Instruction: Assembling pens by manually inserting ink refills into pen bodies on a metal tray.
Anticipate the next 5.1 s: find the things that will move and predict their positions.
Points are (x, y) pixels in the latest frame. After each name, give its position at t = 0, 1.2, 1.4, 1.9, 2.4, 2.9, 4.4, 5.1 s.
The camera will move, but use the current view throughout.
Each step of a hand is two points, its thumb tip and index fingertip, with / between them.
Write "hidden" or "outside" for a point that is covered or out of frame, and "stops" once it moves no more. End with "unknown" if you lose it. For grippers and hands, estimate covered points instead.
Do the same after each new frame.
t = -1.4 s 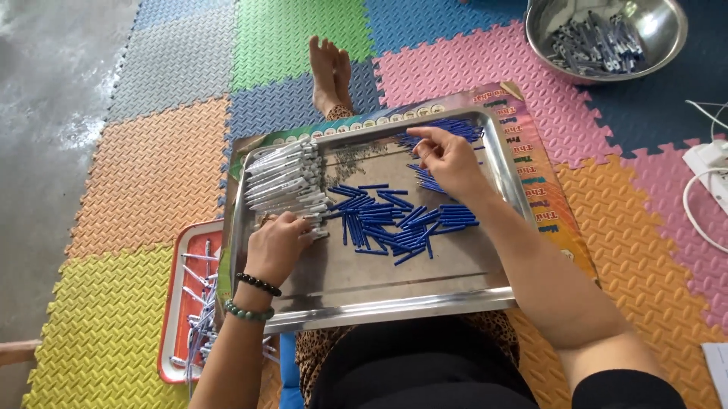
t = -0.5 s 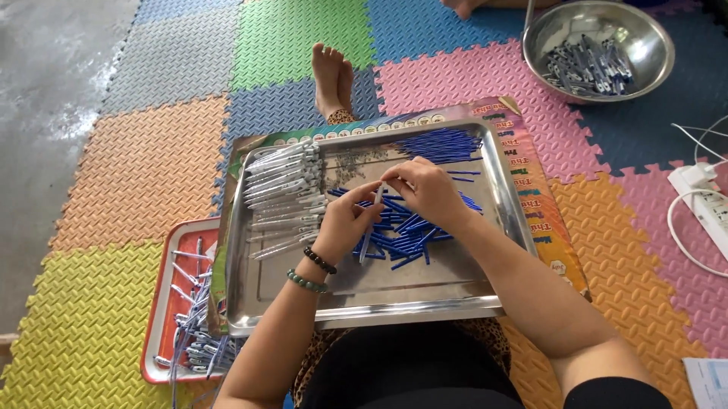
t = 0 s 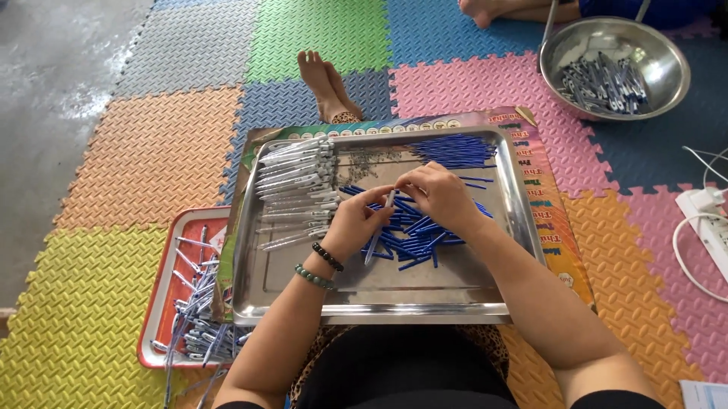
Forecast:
thin blue ink refill: hidden (451, 180) (451, 178) (410, 182) (398, 182) hidden hidden hidden
left hand: (390, 212)/(391, 187) (386, 204)/(384, 182) (386, 203)/(383, 180) (387, 207)/(388, 184) (390, 206)/(390, 184) (378, 192)/(376, 167) (394, 207)/(395, 189) (390, 201)/(389, 190)
right hand: (402, 187)/(395, 183) (458, 182)/(460, 180) (457, 180)/(460, 176) (413, 181)/(408, 180) (393, 183)/(380, 171) (409, 199)/(412, 196) (401, 171)/(405, 162) (395, 175)/(398, 162)

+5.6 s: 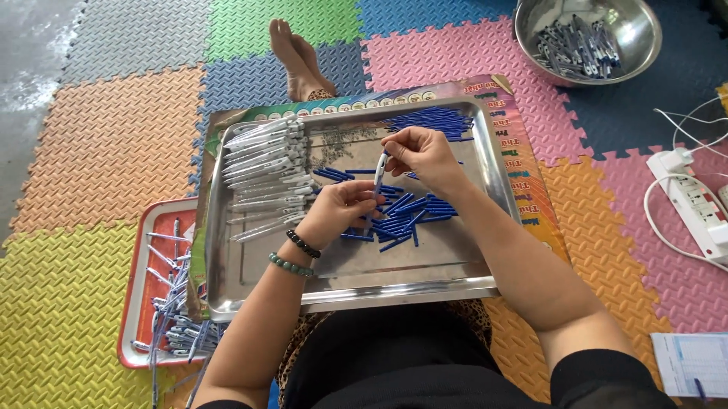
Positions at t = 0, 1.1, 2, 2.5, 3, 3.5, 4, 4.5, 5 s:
clear pen barrel with white top: (377, 190) (377, 187) (102, 241) hidden hidden hidden hidden hidden hidden
clear pen barrel with white top: (271, 227) (271, 227) (271, 227) (271, 227) (283, 226) (286, 225) (358, 192) (358, 199) (359, 203)
left hand: (371, 206)/(376, 184) (372, 205)/(377, 183) (129, 250)/(118, 245) (149, 257)/(137, 246) (281, 234)/(282, 223) (282, 233)/(285, 227) (364, 194)/(359, 164) (363, 202)/(360, 173) (364, 206)/(365, 177)
right hand: (389, 145)/(385, 143) (387, 146)/(390, 152) (363, 170)/(348, 160) (360, 160)/(365, 157) (393, 161)/(394, 157) (402, 155)/(404, 146) (386, 152)/(387, 147) (377, 158)/(374, 156) (375, 160)/(373, 159)

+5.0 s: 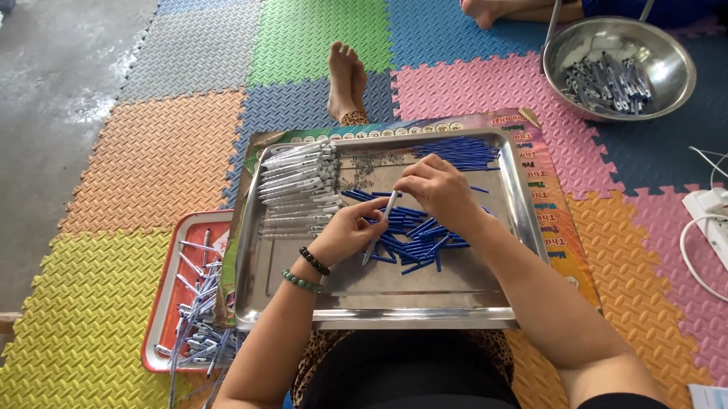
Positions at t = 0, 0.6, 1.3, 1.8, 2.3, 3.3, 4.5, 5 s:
clear pen barrel with white top: (380, 226) (381, 226) (370, 211) (375, 219) (380, 225) (342, 187) (387, 227) (385, 223)
thin blue ink refill: hidden hidden (450, 182) (410, 174) (399, 191) hidden hidden hidden
pile of short blue pen tubes: (411, 234) (411, 234) (411, 234) (411, 234) (411, 234) (382, 204) (391, 190) (391, 190)
left hand: (384, 228)/(387, 200) (383, 227)/(388, 200) (372, 206)/(372, 187) (380, 215)/(379, 195) (384, 225)/(387, 204) (344, 187)/(338, 164) (392, 226)/(392, 199) (387, 223)/(389, 197)
right hand: (398, 185)/(396, 184) (401, 186)/(393, 180) (456, 180)/(459, 181) (416, 171)/(414, 169) (401, 188)/(391, 187) (362, 227)/(365, 183) (412, 158)/(414, 146) (402, 179)/(401, 176)

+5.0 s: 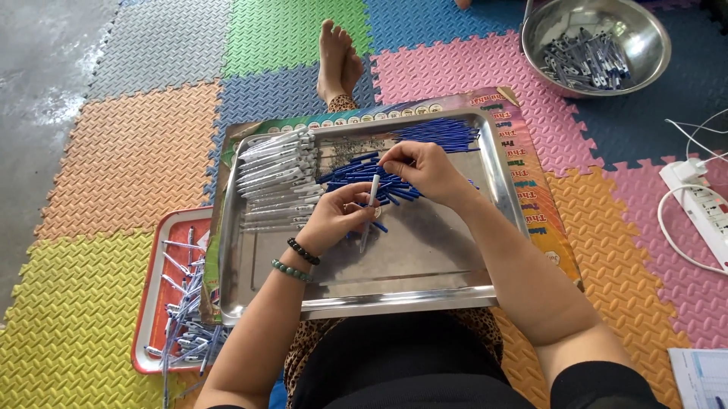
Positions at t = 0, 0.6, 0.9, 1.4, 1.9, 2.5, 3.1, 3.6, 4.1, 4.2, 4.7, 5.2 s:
short blue pen tube: (381, 166) (390, 163) (388, 171) (386, 170) (384, 169) (383, 170) hidden hidden hidden hidden (389, 164) (396, 160)
right hand: (385, 167)/(384, 164) (385, 166)/(384, 166) (384, 163)/(384, 162) (387, 159)/(387, 158) (386, 159)/(385, 168) (382, 166)/(385, 174) (381, 168)/(387, 176) (381, 169)/(387, 176) (382, 170)/(389, 177) (382, 169)/(390, 177) (384, 158)/(392, 167) (398, 146)/(399, 153)

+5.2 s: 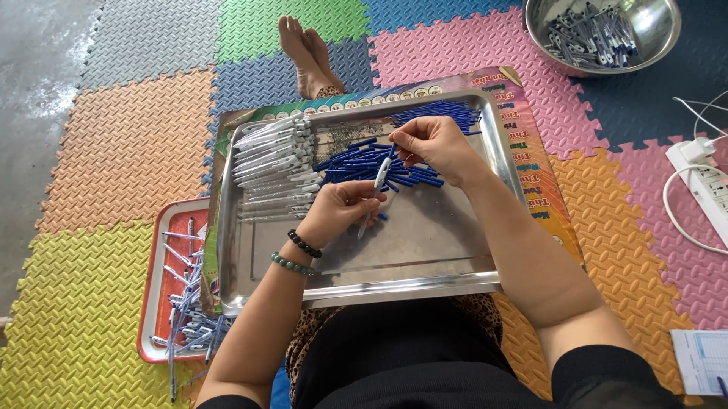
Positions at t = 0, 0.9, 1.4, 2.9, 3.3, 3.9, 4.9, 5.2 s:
clear pen barrel with white top: (374, 197) (368, 194) (368, 193) (371, 194) (374, 193) (362, 187) (132, 248) hidden
left hand: (375, 204)/(378, 183) (372, 199)/(374, 180) (373, 198)/(373, 181) (373, 201)/(373, 182) (376, 200)/(377, 179) (361, 180)/(366, 163) (132, 247)/(131, 244) (162, 270)/(131, 273)
right hand: (394, 134)/(395, 141) (384, 150)/(383, 157) (384, 149)/(386, 157) (389, 151)/(381, 151) (390, 145)/(388, 149) (375, 147)/(382, 159) (402, 146)/(405, 144) (407, 147)/(407, 145)

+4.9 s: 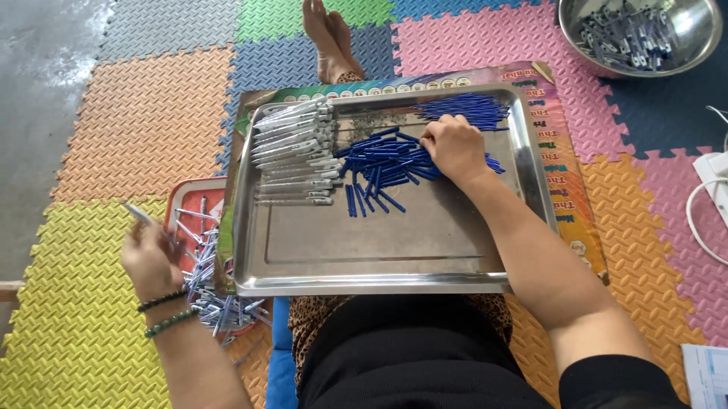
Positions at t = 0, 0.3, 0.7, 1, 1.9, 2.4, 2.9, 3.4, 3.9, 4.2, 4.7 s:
clear pen barrel with white top: (293, 202) (293, 202) (298, 198) (305, 201) (393, 195) stops
left hand: (150, 223)/(149, 220) (176, 247)/(146, 248) (308, 210)/(313, 199) (320, 207)/(319, 201) (401, 181)/(396, 151) (399, 178)/(392, 153) stops
right hand: (425, 138)/(429, 136) (430, 138)/(431, 137) (429, 132)/(428, 127) (428, 128)/(423, 124) (399, 146)/(403, 137) (397, 150)/(401, 145) (397, 152)/(397, 150) stops

